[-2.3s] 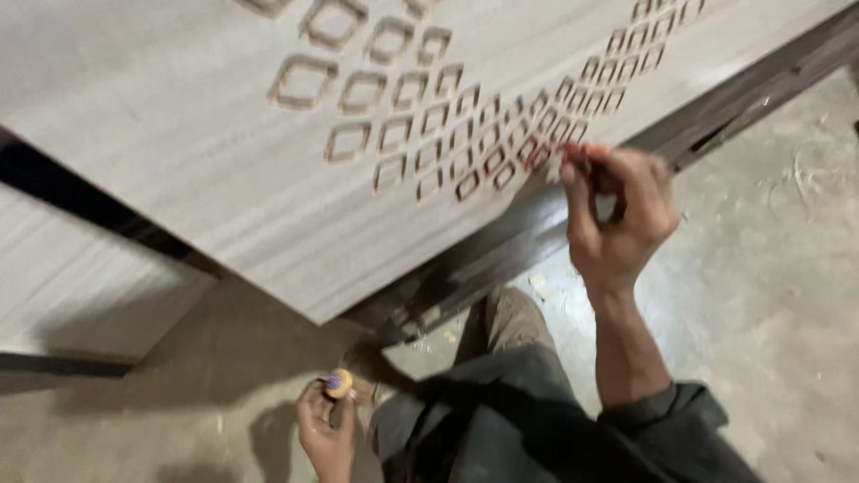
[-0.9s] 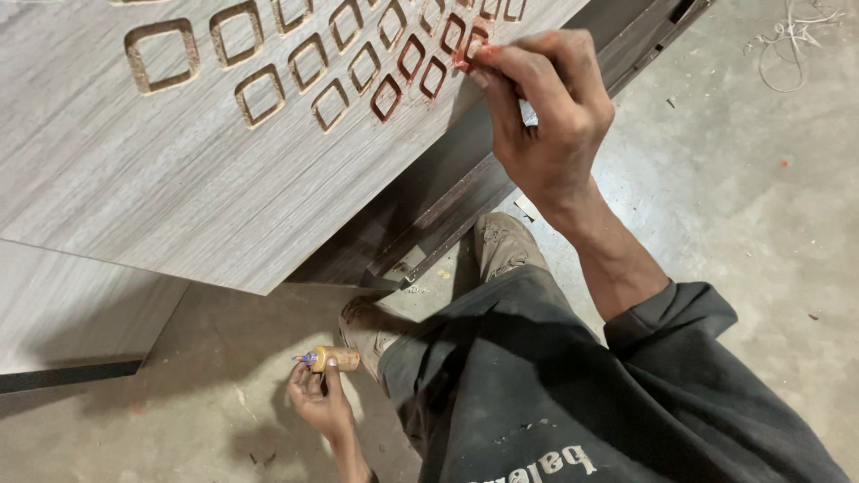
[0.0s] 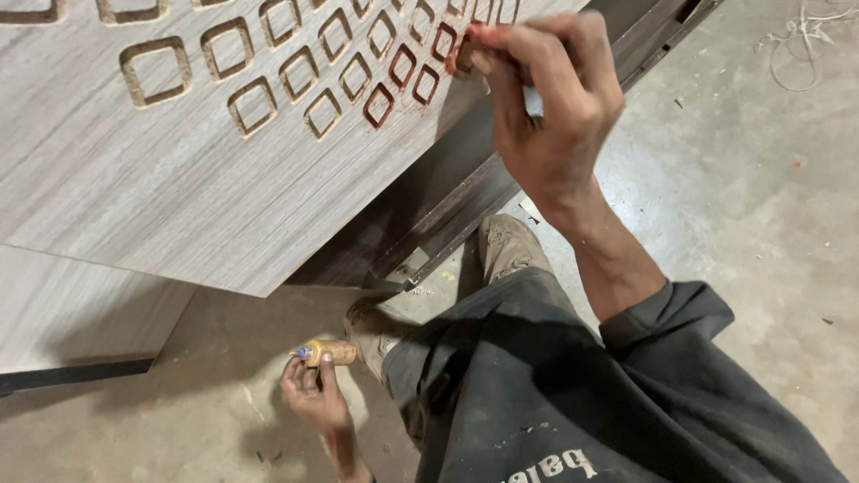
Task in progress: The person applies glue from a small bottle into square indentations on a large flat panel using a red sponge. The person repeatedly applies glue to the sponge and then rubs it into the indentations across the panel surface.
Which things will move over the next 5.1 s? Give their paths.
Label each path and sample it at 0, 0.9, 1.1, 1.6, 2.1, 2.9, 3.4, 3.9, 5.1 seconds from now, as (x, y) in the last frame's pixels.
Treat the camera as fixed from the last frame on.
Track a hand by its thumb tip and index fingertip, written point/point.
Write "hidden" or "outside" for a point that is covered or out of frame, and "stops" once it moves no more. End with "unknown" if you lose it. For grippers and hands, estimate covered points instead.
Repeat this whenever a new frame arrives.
small yellow glue bottle with blue nozzle: (329, 353) (331, 366) (342, 356) (345, 351) (349, 345) (346, 344) (346, 343) stops
small red sponge: (471, 44) (447, 93) (478, 79) (483, 78) (463, 58) (465, 63) (472, 74) (500, 43) (474, 79)
left hand: (326, 357)/(303, 354) (343, 331)/(316, 324) (333, 356)/(305, 351) (342, 355)/(317, 352) (345, 351)/(321, 345) (342, 349)/(319, 343) stops
right hand: (479, 46)/(488, 35) (444, 99)/(463, 81) (473, 77)/(488, 64) (484, 75)/(496, 68) (458, 69)/(472, 56) (461, 54)/(473, 48) (481, 79)/(486, 71) (519, 68)/(524, 45) (482, 89)/(468, 80)

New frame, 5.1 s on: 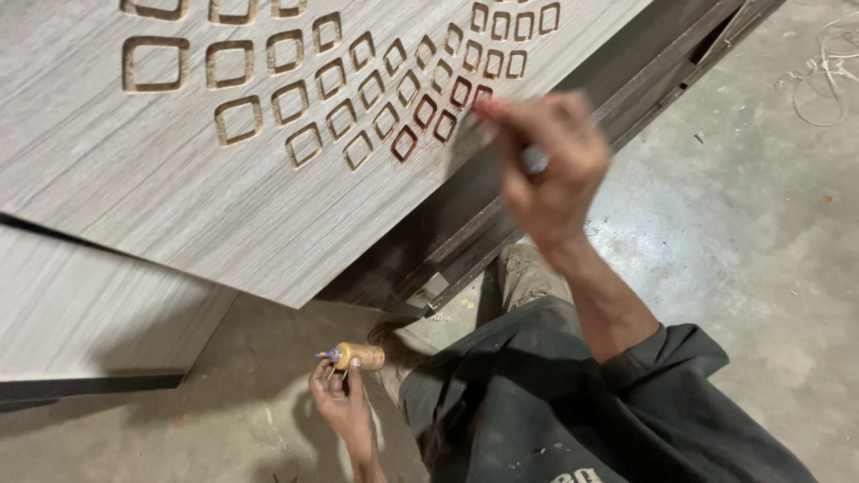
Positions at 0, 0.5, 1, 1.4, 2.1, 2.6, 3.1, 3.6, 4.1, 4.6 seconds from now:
small yellow glue bottle with blue nozzle: (357, 357) (358, 358) (355, 349) (360, 345) (360, 324) (335, 335) (370, 340) (387, 325) stops
small red sponge: (486, 111) (445, 129) (454, 134) (508, 97) (417, 250) (470, 278) (441, 291) (442, 312) stops
left hand: (354, 363)/(329, 357) (357, 362)/(332, 357) (358, 359)/(329, 351) (360, 356)/(333, 347) (372, 328)/(340, 321) (353, 346)/(315, 324) (396, 359)/(366, 313) (401, 350)/(387, 302) (396, 346)/(384, 301) (394, 345)/(391, 298)
right hand: (493, 120)/(481, 112) (453, 134)/(449, 123) (444, 130)/(443, 123) (482, 106)/(482, 100) (404, 239)/(393, 234) (470, 280)/(465, 267) (449, 294)/(437, 282) (449, 298)/(437, 294) stops

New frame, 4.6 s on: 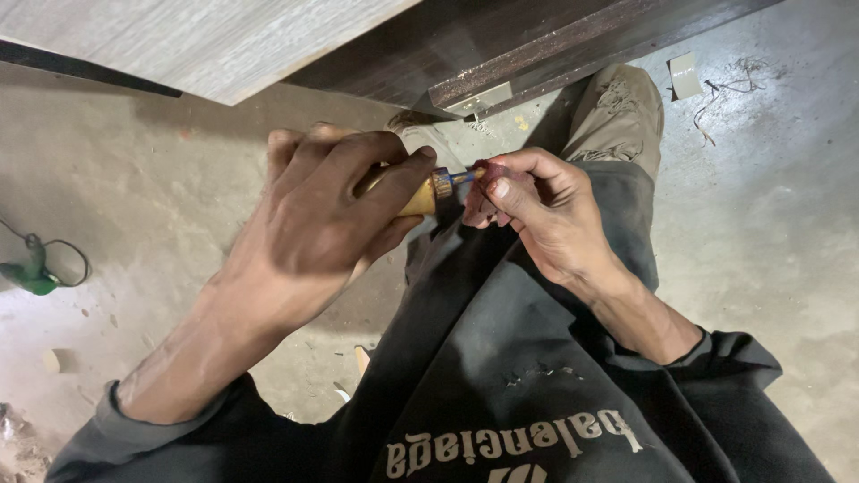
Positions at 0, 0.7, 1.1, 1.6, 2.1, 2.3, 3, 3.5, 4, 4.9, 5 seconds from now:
small yellow glue bottle with blue nozzle: (409, 193) (409, 198) (410, 225) (403, 225) (413, 225) (416, 227) (418, 221) (418, 222) (414, 223) (423, 216) (428, 219)
small red sponge: (486, 193) (492, 193) (762, 1) outside outside outside outside hidden outside outside outside
left hand: (413, 228)/(429, 163) (411, 235)/(411, 171) (426, 249)/(412, 188) (423, 244)/(407, 189) (430, 243)/(417, 188) (431, 242)/(420, 188) (428, 239)/(421, 186) (429, 240)/(423, 188) (427, 238)/(419, 189) (426, 232)/(420, 187) (435, 232)/(428, 187)
right hand: (499, 185)/(490, 169) (506, 190)/(502, 171) (783, 8)/outside unknown

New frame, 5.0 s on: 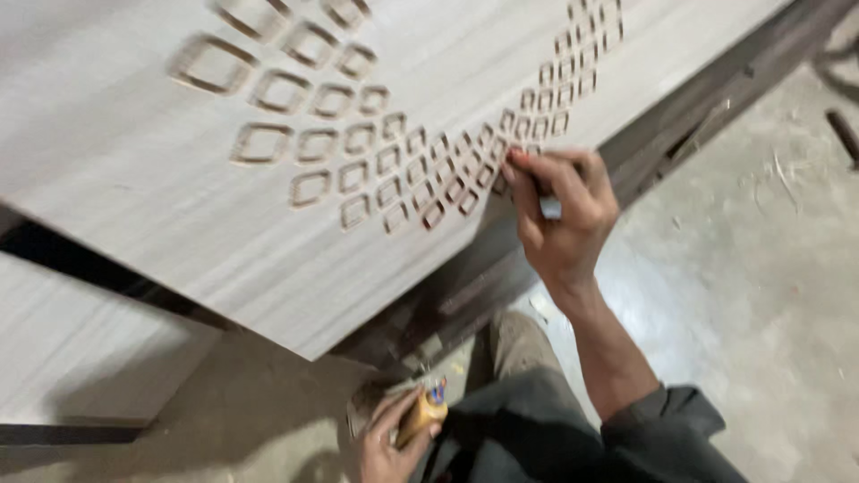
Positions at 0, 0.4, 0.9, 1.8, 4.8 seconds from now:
small red sponge: (515, 158) (509, 165) (501, 183) (506, 152) hidden
right hand: (515, 174)/(525, 167) (513, 187)/(523, 167) (502, 174)/(508, 168) (511, 162)/(523, 153) (537, 173)/(528, 176)

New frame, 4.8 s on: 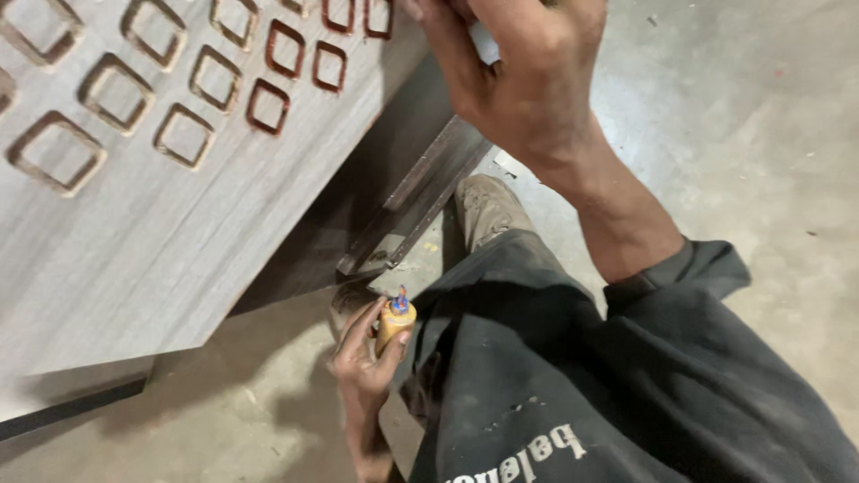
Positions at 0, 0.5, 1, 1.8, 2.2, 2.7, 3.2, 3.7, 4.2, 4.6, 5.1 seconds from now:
small yellow glue bottle with blue nozzle: (395, 323) (392, 330) (387, 331) (391, 298) (397, 282) (402, 281) (398, 287) (399, 285) (408, 327) stops
small red sponge: hidden hidden hidden (445, 250) (453, 254) (453, 257) (451, 261) (454, 259) (511, 46) hidden hidden
left hand: (401, 333)/(379, 303) (404, 339)/(380, 306) (400, 340)/(376, 308) (416, 317)/(395, 266) (417, 305)/(411, 255) (422, 303)/(416, 257) (417, 310)/(413, 260) (415, 311)/(399, 263) (430, 346)/(397, 303) stops
right hand: outside/(425, 8) (446, 3)/(444, 15) outside/(442, 6) (455, 250)/(434, 238) (462, 250)/(442, 243) (462, 256)/(443, 248) (460, 262)/(443, 254) (466, 259)/(453, 249) (543, 65)/(536, 58) outside outside

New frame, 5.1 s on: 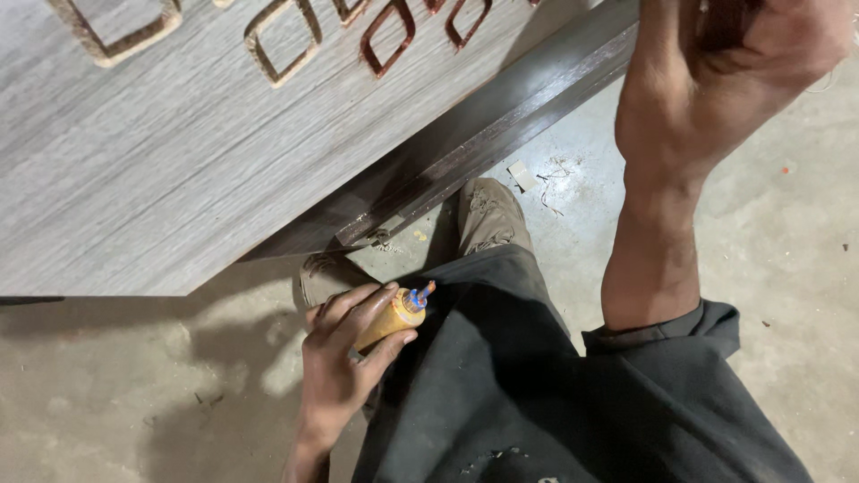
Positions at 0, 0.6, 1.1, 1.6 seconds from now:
right hand: outside/(672, 0) outside outside outside

